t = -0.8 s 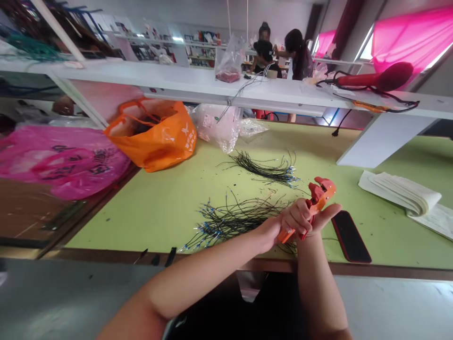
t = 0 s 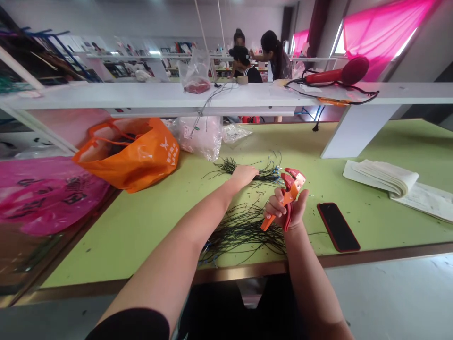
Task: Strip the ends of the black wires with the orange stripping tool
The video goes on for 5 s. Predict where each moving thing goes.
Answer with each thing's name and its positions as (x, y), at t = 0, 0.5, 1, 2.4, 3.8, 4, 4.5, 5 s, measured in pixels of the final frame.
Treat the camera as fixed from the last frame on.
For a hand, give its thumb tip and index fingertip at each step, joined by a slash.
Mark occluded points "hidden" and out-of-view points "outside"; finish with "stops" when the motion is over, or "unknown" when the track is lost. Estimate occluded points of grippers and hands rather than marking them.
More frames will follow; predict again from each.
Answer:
orange wire stripping tool: (289, 195) (280, 192) (274, 184) (266, 193) (248, 206) stops
black wire with blue tip: hidden (247, 149) (257, 167) (223, 203) (192, 214) (198, 223) stops
left hand: (256, 174)/(257, 178) (238, 147)/(240, 146) (254, 163)/(253, 160) (195, 209)/(203, 206) (216, 189)/(220, 190) (221, 194)/(226, 194) (225, 195)/(230, 196) (224, 195)/(229, 196)
right hand: (309, 190)/(282, 202) (293, 187)/(271, 196) (277, 179)/(269, 176) (255, 198)/(256, 194) (247, 213)/(240, 220) stops

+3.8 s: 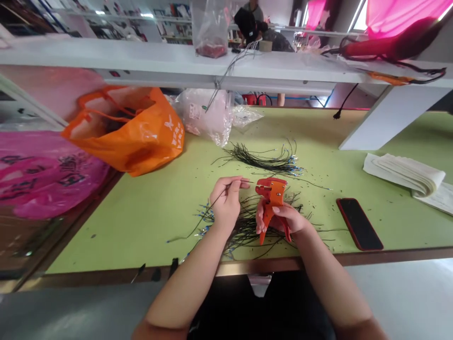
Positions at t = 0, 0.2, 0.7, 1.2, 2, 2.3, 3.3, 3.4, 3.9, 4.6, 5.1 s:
orange wire stripping tool: (273, 200) (272, 200) (273, 202) (273, 201) (271, 202) (281, 202) (294, 195) (291, 190) (282, 191) (283, 192) (286, 194)
black wire with blue tip: (211, 207) (219, 217) (220, 220) (219, 218) (215, 210) (210, 212) (231, 223) (237, 232) (237, 243) (238, 246) (239, 242)
left hand: (238, 179)/(240, 180) (244, 185)/(247, 185) (247, 187)/(251, 187) (247, 187)/(250, 187) (244, 183)/(247, 187) (219, 175)/(221, 182) (261, 184)/(262, 181) (267, 187)/(269, 184) (267, 195)/(275, 191) (273, 200)/(275, 199) (273, 202)/(276, 202)
right hand: (275, 208)/(263, 214) (274, 209)/(262, 216) (271, 207)/(262, 217) (274, 207)/(264, 218) (275, 208)/(263, 218) (306, 206)/(286, 217) (306, 199)/(280, 201) (299, 196)/(276, 196) (287, 194)/(269, 191) (290, 196)/(268, 193) (289, 200)/(270, 196)

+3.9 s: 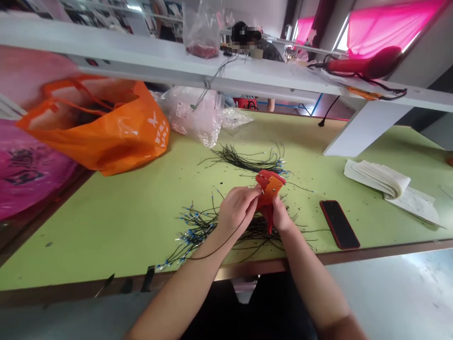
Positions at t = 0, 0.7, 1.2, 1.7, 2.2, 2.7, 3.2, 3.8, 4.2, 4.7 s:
orange wire stripping tool: (268, 193) (270, 194) (272, 196) (271, 197) (273, 195) (285, 195) (273, 197) stops
left hand: (254, 196)/(262, 192) (259, 201)/(261, 200) (260, 203)/(262, 203) (260, 203)/(260, 204) (261, 203)/(260, 204) (257, 201)/(255, 203) unknown
right hand: (274, 196)/(256, 193) (276, 198)/(255, 194) (275, 201)/(256, 197) (273, 205)/(257, 200) (273, 204)/(259, 202) (299, 198)/(271, 196) (281, 206)/(254, 197) (281, 204)/(261, 195) (279, 205)/(259, 196) (281, 206)/(257, 199)

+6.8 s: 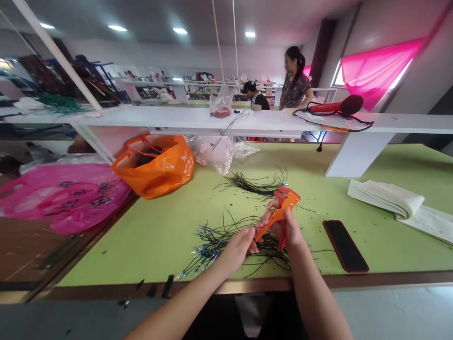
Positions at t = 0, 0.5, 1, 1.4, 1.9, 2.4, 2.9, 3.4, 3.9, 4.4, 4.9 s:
orange wire stripping tool: (282, 210) (280, 200) (288, 198) (284, 196) (285, 196) (288, 196) (286, 197) (286, 198) (280, 201) (279, 206) (275, 204)
black wire with blue tip: hidden hidden hidden hidden hidden hidden hidden (253, 171) (227, 207) (228, 220) (229, 218)
left hand: (255, 227)/(259, 238) (255, 208)/(254, 221) (249, 192)/(250, 194) (252, 193)/(252, 195) (255, 190)/(253, 188) (255, 193)/(255, 194) (257, 179)/(257, 180) (249, 155)/(251, 156) (211, 202)/(211, 201) (252, 216)/(254, 216) (254, 215)/(254, 214)
right hand: (286, 208)/(269, 208) (276, 203)/(270, 202) (279, 198)/(277, 198) (276, 198)/(273, 199) (278, 197)/(275, 198) (282, 196)/(279, 197) (280, 196)/(277, 198) (279, 196)/(276, 198) (267, 207)/(268, 203) (262, 212)/(261, 210) (260, 209)/(259, 211)

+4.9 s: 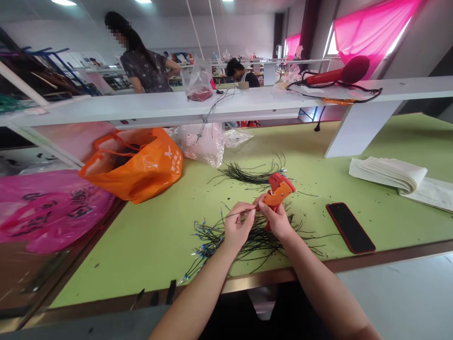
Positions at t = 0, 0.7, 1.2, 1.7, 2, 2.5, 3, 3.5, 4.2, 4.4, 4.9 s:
orange wire stripping tool: (276, 195) (252, 210) (253, 210) (254, 210) (253, 211) (251, 211) (257, 207) (257, 205) (260, 199) (257, 201) (255, 204)
black wire with blue tip: (226, 216) (200, 212) (200, 214) (203, 218) (202, 218) (200, 218) (200, 216) (202, 203) (195, 223) (204, 231) (208, 244)
left hand: (254, 210)/(254, 208) (229, 199)/(226, 200) (229, 199)/(226, 200) (233, 201)/(230, 202) (233, 200)/(230, 201) (229, 199)/(228, 201) (227, 202)/(226, 204) (214, 197)/(222, 199) (212, 209)/(220, 207) (224, 213)/(236, 215) (228, 223)/(240, 218)
right hand: (260, 203)/(259, 204) (257, 221)/(249, 230) (257, 220)/(249, 230) (254, 218)/(250, 230) (254, 218)/(251, 230) (252, 216)/(252, 231) (271, 214)/(256, 231) (273, 209)/(255, 228) (267, 206)/(249, 211) (265, 207)/(247, 213) (261, 212)/(243, 215)

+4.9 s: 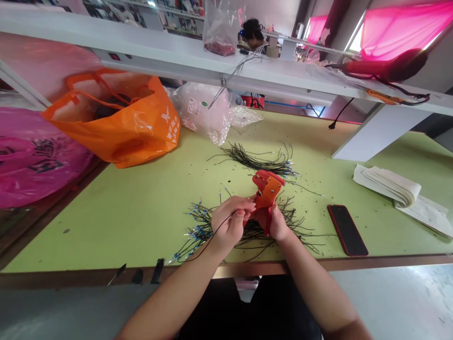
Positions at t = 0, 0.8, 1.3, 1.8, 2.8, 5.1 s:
black wire with blue tip: (215, 231) (211, 223) (211, 224) (212, 225) (210, 236) (217, 232)
left hand: (240, 212)/(252, 208) (234, 213)/(250, 211) (233, 213)/(250, 210) (235, 214)/(250, 211) (237, 222)/(251, 218) (256, 212)/(256, 207)
right hand: (274, 205)/(250, 204) (273, 207)/(251, 209) (272, 207)/(256, 214) (272, 208)/(255, 213) (281, 206)/(255, 214) (276, 207)/(258, 218)

